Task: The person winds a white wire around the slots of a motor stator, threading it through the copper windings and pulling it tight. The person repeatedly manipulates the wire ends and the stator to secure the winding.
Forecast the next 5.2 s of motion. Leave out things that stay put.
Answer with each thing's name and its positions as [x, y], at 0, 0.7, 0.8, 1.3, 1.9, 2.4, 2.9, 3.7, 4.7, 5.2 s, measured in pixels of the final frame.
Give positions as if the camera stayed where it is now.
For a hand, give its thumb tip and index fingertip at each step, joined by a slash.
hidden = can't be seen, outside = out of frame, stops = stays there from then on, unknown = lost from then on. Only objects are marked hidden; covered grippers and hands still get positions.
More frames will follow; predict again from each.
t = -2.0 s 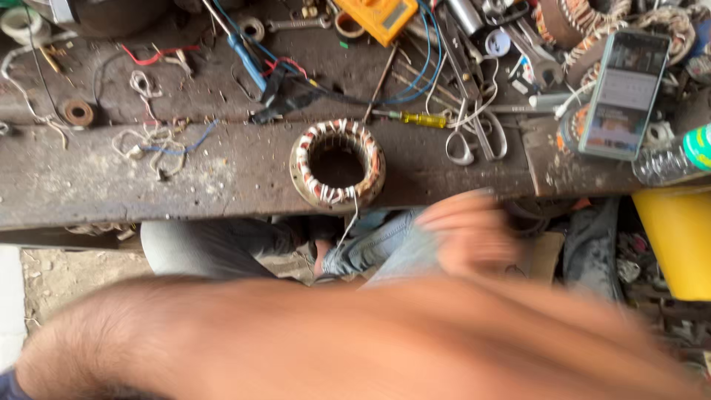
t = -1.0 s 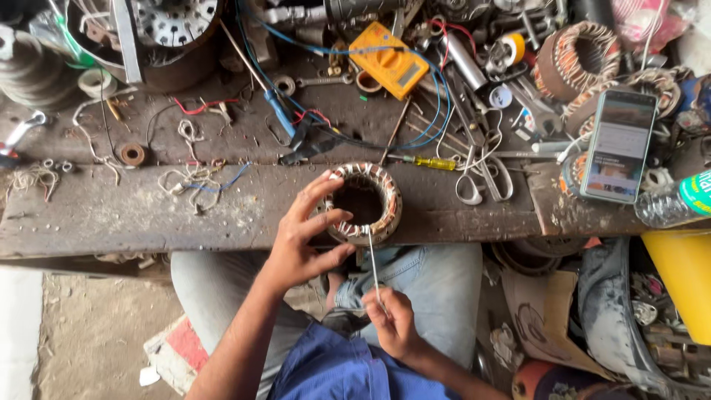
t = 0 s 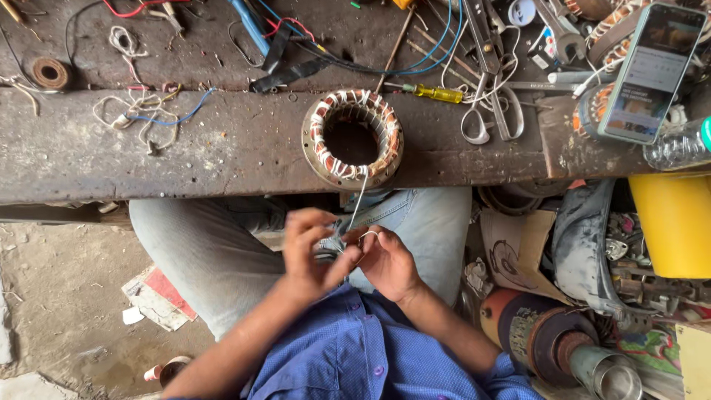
motor stator with copper windings: [353, 139] [353, 139] [353, 139] [353, 139] [353, 139] [353, 139] [353, 139] [345, 150] [354, 148] [353, 164]
white lacing wire with copper tip: [355, 213] [347, 239] [395, 229] [383, 265] [396, 238] [366, 251] [395, 304] [413, 258] [406, 232] [422, 223]
left hand: [353, 237]/[324, 210] [290, 257]/[295, 260] [321, 273]/[320, 273] [328, 279]/[311, 278] [336, 266]/[339, 262] [353, 259]/[349, 254] [372, 272]/[370, 277] [373, 202]/[359, 195] [359, 188]/[355, 173] [348, 175]/[351, 157]
right hand: [385, 232]/[373, 250] [421, 224]/[415, 222] [430, 227]/[431, 217] [443, 261]/[432, 280] [423, 248]/[430, 241] [408, 259]/[407, 259] [419, 278]/[401, 260] [455, 184]/[456, 177] [429, 171]/[429, 164] [423, 176]/[426, 169]

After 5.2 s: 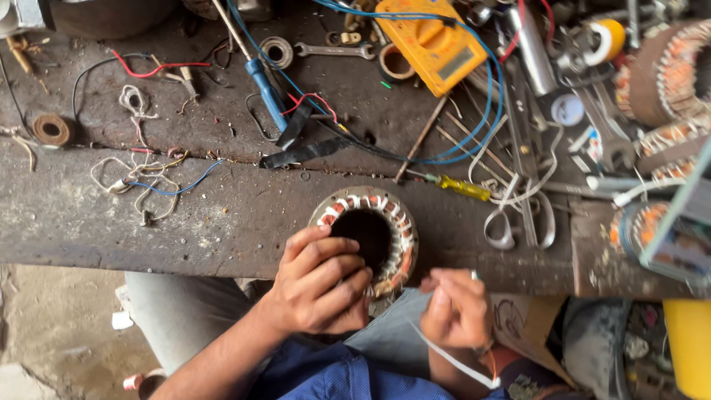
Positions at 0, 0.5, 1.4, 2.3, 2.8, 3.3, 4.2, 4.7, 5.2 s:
motor stator with copper windings: [364, 239] [359, 247] [338, 288] [345, 295] [342, 296] [341, 302] [338, 313] [369, 338] [369, 338]
white lacing wire with copper tip: [439, 350] [431, 358] [386, 368] [389, 372] [384, 374] [386, 374] [396, 384] outside outside
left hand: [361, 285]/[367, 269] [359, 290]/[364, 270] [350, 335]/[351, 325] [354, 337]/[357, 325] [354, 339]/[355, 327] unknown
right hand: [444, 285]/[449, 278] [431, 285]/[435, 278] [431, 299]/[434, 289] [432, 301]/[432, 295] [431, 304]/[434, 297] [429, 303]/[430, 295] [433, 312]/[433, 305] outside outside

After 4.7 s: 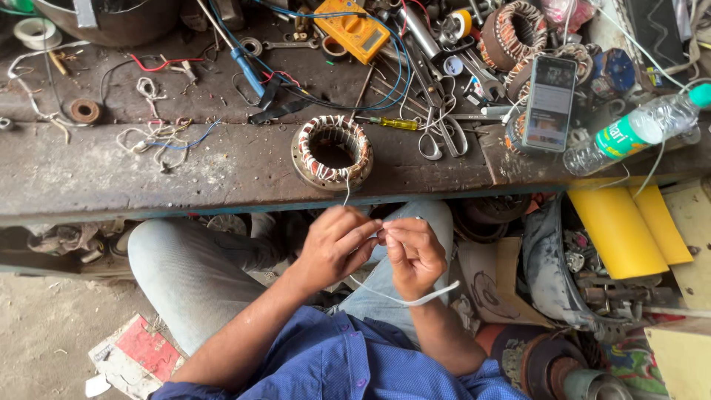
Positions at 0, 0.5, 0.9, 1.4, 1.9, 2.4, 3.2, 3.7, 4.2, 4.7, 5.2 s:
motor stator with copper windings: [332, 151] [332, 151] [332, 151] [346, 148] [345, 145] [343, 146] [344, 138] [343, 138] [341, 157] stops
white lacing wire with copper tip: [383, 294] [381, 292] [374, 269] [353, 258] [341, 255] [342, 253] [344, 216] [325, 216] [326, 201] [348, 230] [366, 217]
left hand: [366, 234]/[370, 214] [361, 235]/[363, 236] [345, 186]/[343, 178] [354, 179]/[351, 167] [348, 179]/[349, 163] [349, 181]/[343, 165] [361, 157]/[350, 155] [361, 155]/[354, 149] [311, 112]/[316, 118] [361, 272]/[364, 275] [365, 288]/[364, 292]
right hand: [391, 238]/[394, 233] [390, 241]/[391, 235] [410, 216]/[414, 213] [384, 199]/[387, 193] [377, 199]/[381, 195] [376, 191]/[379, 186] [358, 181]/[361, 166] [351, 185]/[355, 165] [352, 201]/[368, 164] [354, 219]/[364, 187] [355, 259]/[355, 243]

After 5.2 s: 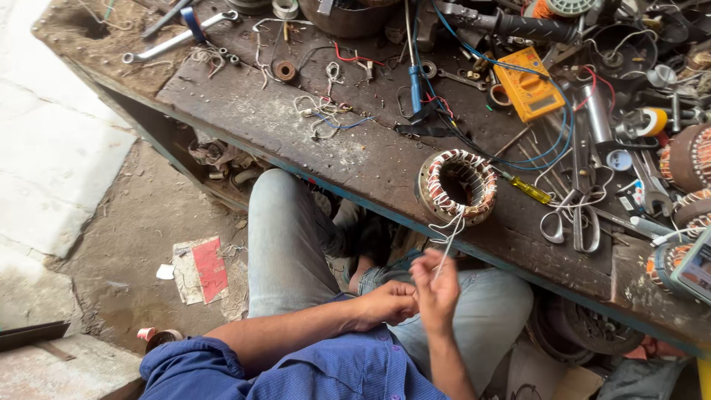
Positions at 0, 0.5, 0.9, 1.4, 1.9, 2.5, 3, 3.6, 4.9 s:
motor stator with copper windings: [458, 187] [458, 187] [458, 187] [458, 187] [458, 187] [458, 187] [463, 176] [469, 175] [469, 175]
white lacing wire with copper tip: [449, 242] [504, 266] [459, 283] [430, 240] [439, 245] [470, 229] [480, 217] [466, 227] [443, 237]
left hand: [412, 305]/[409, 308] [397, 318]/[391, 308] [418, 282]/[413, 288] [419, 238]/[434, 244] [425, 281]/[416, 287] [426, 224]/[427, 200] [461, 213]/[461, 175] [438, 228]/[441, 202] [391, 237]/[399, 224]
right hand: [421, 271]/[427, 258] [552, 337]/[531, 320] [491, 363]/[483, 360] [400, 319]/[394, 314] [434, 259]/[412, 255] [512, 223]/[494, 224] [506, 224]/[488, 237] [494, 251]/[479, 262] [483, 268]/[492, 264]

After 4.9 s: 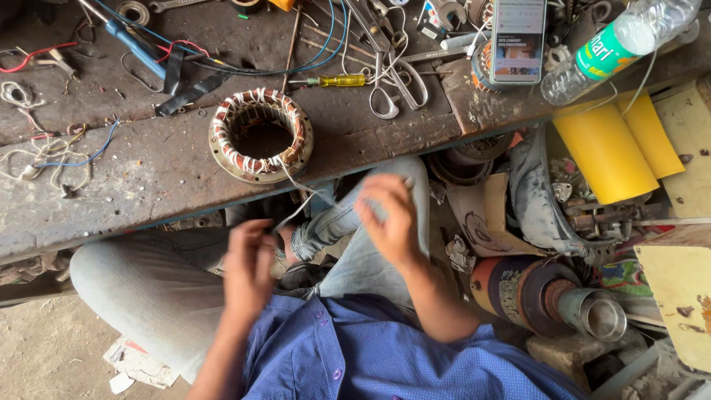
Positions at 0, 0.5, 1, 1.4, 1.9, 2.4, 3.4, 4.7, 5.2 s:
white lacing wire with copper tip: [306, 200] [292, 213] [291, 211] [310, 222] [332, 197] [323, 222] [325, 203] [319, 226] [309, 228]
left hand: [259, 242]/[257, 224] [299, 254]/[297, 226] [285, 262]/[283, 222] [255, 239]/[259, 228] [280, 239]/[273, 242] [310, 238]/[306, 245] [303, 238]/[299, 235] [264, 172]/[235, 144] [263, 171]/[234, 146]
right hand: [352, 207]/[356, 197] [323, 245]/[324, 247] [307, 264]/[306, 260] [350, 220]/[349, 236] [362, 199]/[360, 192] [326, 238]/[322, 229] [336, 226]/[331, 218] [348, 194]/[351, 185] [316, 219]/[318, 209]

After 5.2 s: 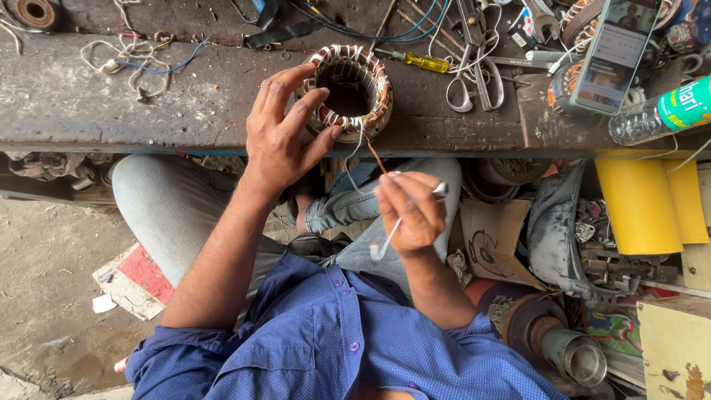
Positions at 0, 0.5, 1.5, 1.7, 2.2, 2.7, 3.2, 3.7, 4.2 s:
white lacing wire with copper tip: [364, 194] [340, 181] [354, 181] [359, 179] [351, 189] [353, 187] [342, 176] [371, 170] [368, 166]
left hand: [338, 126]/[321, 91] [336, 127]/[320, 92] [343, 132]/[321, 88] [344, 125]/[323, 88] [352, 103]/[331, 102] [359, 103]/[345, 100] [374, 92]/[370, 88] [362, 188]/[357, 180] [372, 233]/[368, 224]
right hand: [372, 187]/[380, 177] [353, 191]/[359, 178] [388, 150]/[384, 140] [375, 150]/[375, 138] [369, 143]/[372, 133] [363, 148]/[364, 133] [389, 150]/[383, 139] [378, 187]/[366, 184] [361, 198]/[343, 196]

